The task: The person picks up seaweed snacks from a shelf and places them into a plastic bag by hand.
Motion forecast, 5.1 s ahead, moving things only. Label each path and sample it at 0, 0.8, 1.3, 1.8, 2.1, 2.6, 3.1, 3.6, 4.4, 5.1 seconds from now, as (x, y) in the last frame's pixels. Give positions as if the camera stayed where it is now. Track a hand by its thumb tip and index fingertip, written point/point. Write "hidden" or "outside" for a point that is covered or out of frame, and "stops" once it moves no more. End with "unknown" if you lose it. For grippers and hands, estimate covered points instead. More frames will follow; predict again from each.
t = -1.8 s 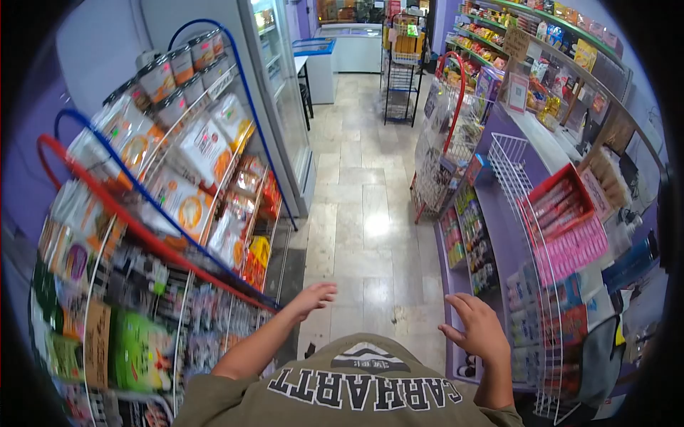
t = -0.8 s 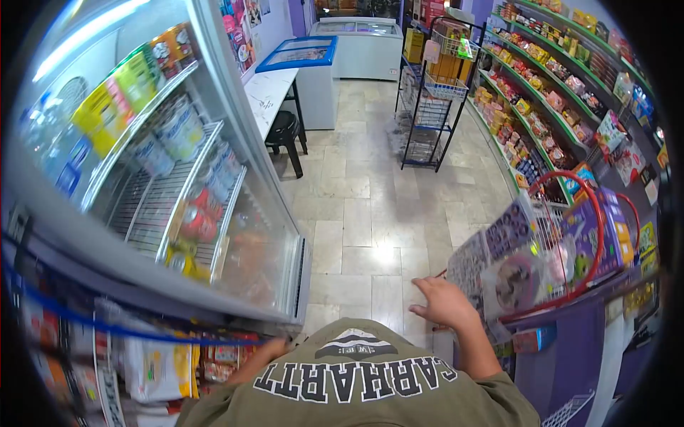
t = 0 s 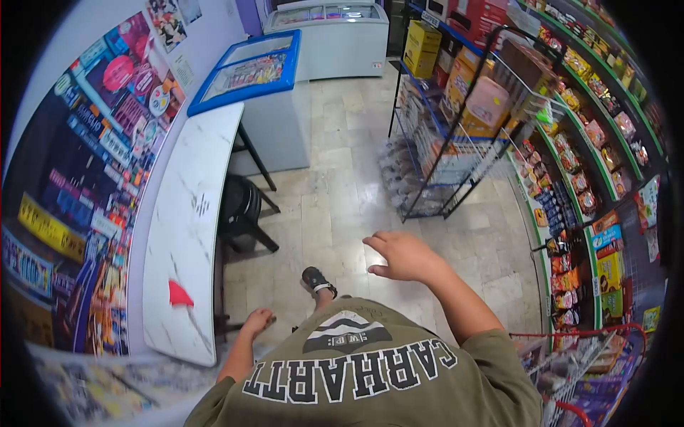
clear-wrapped seaweed multipack: hidden hidden hidden hidden hidden hidden hidden (428, 100) (416, 116) (346, 119)
left hand: (272, 311)/(272, 312) (328, 107)/(329, 113) (347, 102)/(349, 107) (338, 118)/(340, 122) (343, 116)/(345, 121) (345, 121)/(346, 126) (342, 127)/(344, 131) (342, 123)/(343, 128) (351, 116)/(353, 122) (342, 112)/(344, 116)
right hand: (376, 269)/(372, 241) (400, 103)/(413, 94) (412, 87)/(417, 85) (411, 82)/(415, 80) (410, 81)/(417, 79) (441, 103)/(449, 100) (433, 99)/(444, 100) (430, 89)/(442, 95) (402, 121)/(404, 120) (427, 132)/(438, 125)

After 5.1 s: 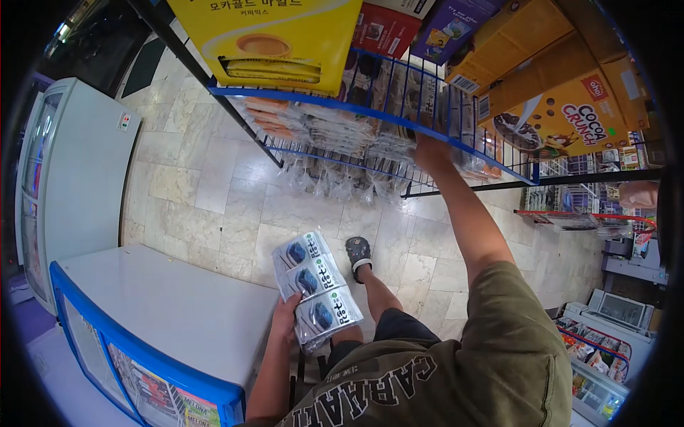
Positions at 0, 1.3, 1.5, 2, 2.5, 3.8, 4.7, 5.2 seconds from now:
clear-wrapped seaweed multipack: (315, 288) (605, 268) (625, 285) (622, 323) (619, 325) (627, 305) (624, 313) (623, 322)
clear-wrapped seaweed multipack: (417, 112) (595, 321) (603, 316) (618, 332) (608, 331) (622, 319) (617, 326) (619, 330)
left hand: (300, 294)/(301, 286) (565, 343)/(563, 328) (593, 324)/(599, 295) (628, 327)/(632, 325) (631, 314)/(628, 315) (624, 316)/(623, 315) (623, 326)/(621, 326) (621, 333)/(619, 335)
right hand: (414, 146)/(417, 117) (590, 373)/(614, 305) (601, 342)/(612, 308) (605, 334)/(613, 332) (610, 338)/(606, 337) (624, 319)/(624, 320) (609, 335)/(608, 335) (618, 329)/(616, 336)

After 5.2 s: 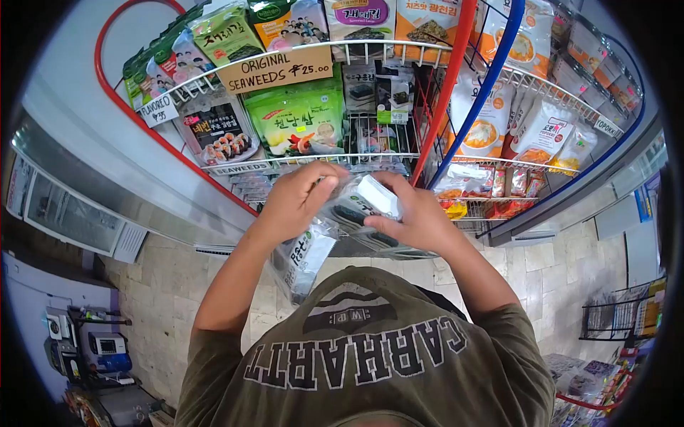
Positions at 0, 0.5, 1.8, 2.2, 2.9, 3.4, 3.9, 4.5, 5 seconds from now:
clear-wrapped seaweed multipack: (303, 259) (233, 262) (234, 300) (231, 311) (216, 303) (220, 287) (220, 299) (225, 295) (223, 294)
clear-wrapped seaweed multipack: (369, 213) (289, 197) (261, 245) (250, 251) (238, 250) (253, 241) (244, 244) (256, 239) (255, 242)
small white seaweed packet: hidden (287, 174) (365, 98) stops
small white seaweed packet: hidden (297, 225) (253, 226) (244, 234) (233, 230) (250, 217) (238, 227) (255, 218) (254, 223)
small white seaweed packet: hidden (303, 250) (278, 277) (268, 283) (252, 280) (261, 270) (257, 275) (267, 270) (264, 274)
left hand: (336, 187)/(335, 174) (273, 223)/(281, 201) (220, 227)/(241, 226) (220, 250)/(234, 242) (213, 249)/(228, 241) (224, 232)/(239, 228) (216, 247)/(231, 236) (230, 238)/(239, 228) (228, 242)/(238, 227)
right hand: (374, 225)/(382, 181) (308, 192)/(316, 170) (370, 91)/(373, 84) (359, 79)/(359, 71) (345, 100)/(340, 120) (350, 93)/(353, 112) (366, 81)/(364, 77) (382, 127)/(386, 106) (398, 105)/(390, 75)

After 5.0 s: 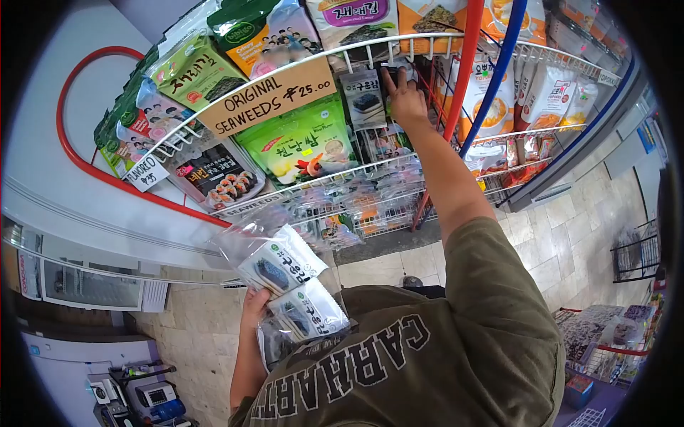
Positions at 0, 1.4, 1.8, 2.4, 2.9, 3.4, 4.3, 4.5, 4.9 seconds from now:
clear-wrapped seaweed multipack: (273, 344) (277, 342) (280, 347) (282, 341) (283, 338) (286, 335) (280, 346) (287, 335) (282, 337)
clear-wrapped seaweed multipack: (291, 283) (295, 280) (294, 284) (298, 275) (312, 272) (307, 278) (285, 278) (299, 276) (290, 266)
small white seaweed packet: (363, 99) (371, 133) (372, 100) (357, 96) (359, 94) (347, 101) hidden hidden hidden
small white seaweed packet: (283, 264) (290, 258) (286, 265) (290, 257) (307, 249) (335, 221) (366, 98) (364, 105) (366, 114)
small white seaweed packet: (309, 313) (315, 310) (314, 312) (319, 304) (329, 299) (332, 298) (318, 294) (330, 295) (326, 285)
left hand: (263, 292)/(267, 271) (270, 286)/(274, 267) (268, 293)/(270, 270) (273, 285)/(277, 267) (286, 275)/(290, 259) (292, 283)/(298, 256) (289, 306)/(285, 266) (298, 299)/(296, 263) (293, 285)/(290, 255)
right hand: (400, 100)/(384, 69) (369, 128)/(390, 123) (365, 102)/(379, 86) (370, 100)/(376, 70) (371, 93)/(377, 77) (359, 221)/(359, 191) (363, 95)/(359, 78) (363, 102)/(362, 75) (356, 208)/(359, 194)

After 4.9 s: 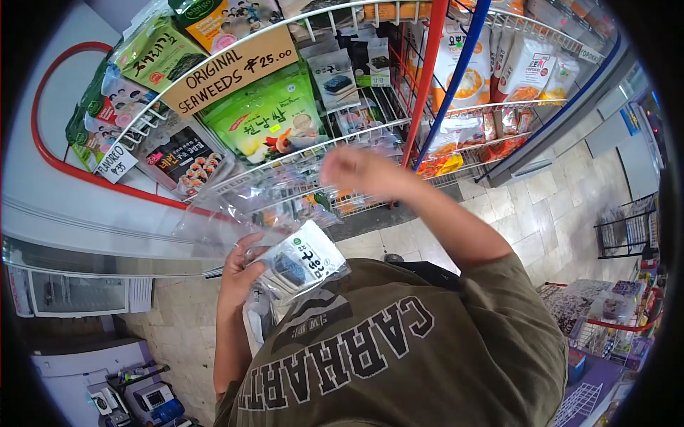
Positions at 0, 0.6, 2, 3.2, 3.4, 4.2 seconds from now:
clear-wrapped seaweed multipack: (259, 320) (266, 319) (243, 344) (300, 221) (276, 246) (221, 269)
clear-wrapped seaweed multipack: (262, 246) (266, 257) (180, 347) (186, 281) (202, 278) (192, 290)
small white seaweed packet: (299, 263) (299, 271) (362, 33) hidden hidden hidden
left hand: (265, 265)/(261, 234) (274, 305)/(255, 237) (179, 368)/(184, 360) (168, 268)/(170, 252) (218, 242)/(218, 225) (197, 245)/(201, 255)
right hand: (325, 180)/(328, 166) (319, 280)/(312, 232) (333, 30)/(340, 15) (315, 209)/(306, 185) (302, 236)/(288, 206) (225, 268)/(223, 261)

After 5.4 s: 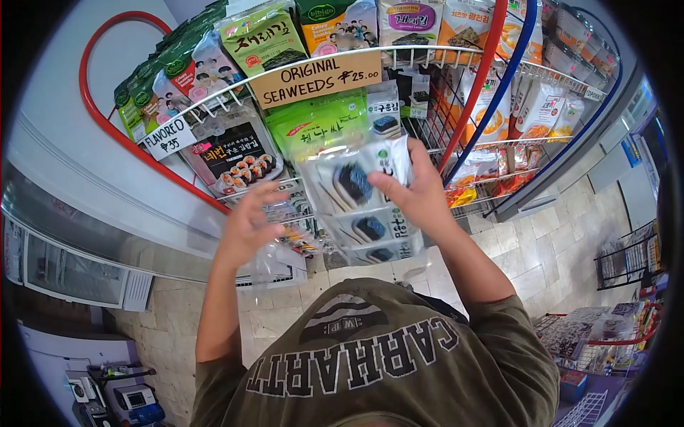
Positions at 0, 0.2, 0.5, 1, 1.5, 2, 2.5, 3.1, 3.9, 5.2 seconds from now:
clear-wrapped seaweed multipack: (363, 208) (343, 211) (301, 231) (306, 244) (309, 233) (325, 261) (295, 262) (303, 261) (312, 244) (270, 273)
clear-wrapped seaweed multipack: (262, 267) (309, 284) (282, 290) (293, 304) (293, 292) (304, 303) (282, 315) (289, 315) (303, 301) (310, 306)
small white seaweed packet: (358, 179) (332, 183) (412, 135) (385, 120) (383, 106) stops
small white seaweed packet: (369, 227) (345, 230) (295, 232) (307, 243) (308, 231) (358, 223) (386, 134) stops
small white seaweed packet: (378, 254) (360, 256) (332, 256) (344, 265) (345, 255) (355, 267) (319, 274) (320, 271) (339, 260) (417, 90)
left hand: (294, 225)/(287, 200) (331, 242)/(327, 225) (289, 249)/(288, 238) (297, 264)/(294, 252) (301, 251)/(298, 240) (328, 270)/(329, 258) (285, 267)/(290, 261) (289, 279)/(297, 270) (311, 260)/(317, 256) (282, 285)/(293, 285)
right hand: (367, 185)/(385, 150) (345, 182)/(364, 148) (415, 124)/(425, 107) (380, 120)/(378, 101) (357, 194)/(359, 172) (380, 220)/(376, 196) (393, 139)/(389, 111) (386, 88)/(399, 90) (357, 257)/(349, 230) (425, 77)/(426, 74)

